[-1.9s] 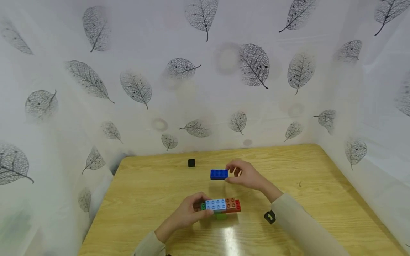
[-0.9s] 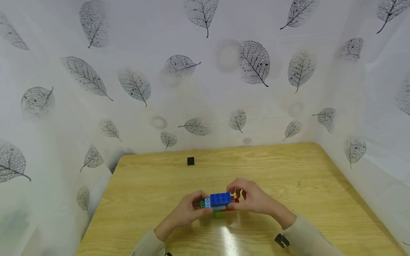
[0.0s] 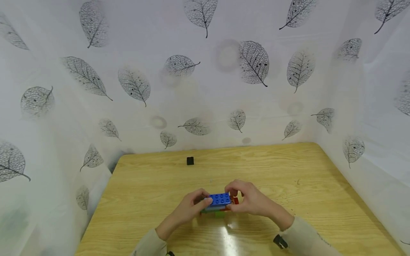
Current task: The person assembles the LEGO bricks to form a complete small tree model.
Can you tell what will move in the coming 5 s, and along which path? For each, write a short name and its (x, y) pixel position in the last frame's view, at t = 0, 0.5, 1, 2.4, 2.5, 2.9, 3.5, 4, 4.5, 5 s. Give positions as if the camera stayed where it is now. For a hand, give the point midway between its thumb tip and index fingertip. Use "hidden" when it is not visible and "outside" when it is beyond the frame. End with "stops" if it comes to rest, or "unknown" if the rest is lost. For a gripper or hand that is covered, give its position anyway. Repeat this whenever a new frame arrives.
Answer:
left hand: (211, 200) (212, 201) (211, 201) (195, 176) (194, 174) (190, 167) (187, 161) (188, 162) (189, 164) (193, 163)

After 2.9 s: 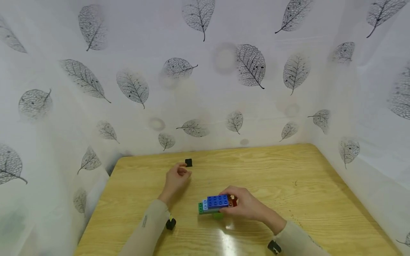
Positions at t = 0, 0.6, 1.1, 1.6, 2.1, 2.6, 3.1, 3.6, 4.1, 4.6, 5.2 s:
small black LEGO brick: (188, 163) (188, 163) (188, 163) (190, 165) (192, 163) (201, 168) (208, 180) (215, 191) (216, 196) stops
left hand: (188, 169) (186, 163) (186, 164) (188, 166) (191, 165) (199, 170) (206, 182) (213, 194) (213, 199) stops

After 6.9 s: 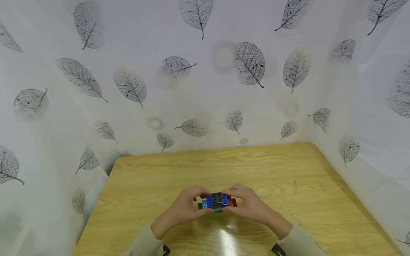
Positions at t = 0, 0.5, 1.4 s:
multicolored LEGO tree assembly: (217, 209) (218, 199) (216, 183)
dark blue rectangular LEGO brick: (217, 202) (218, 189) (214, 172)
small black LEGO brick: (217, 199) (217, 183) (214, 166)
left hand: (213, 205) (211, 191) (209, 178)
right hand: (221, 203) (222, 189) (220, 173)

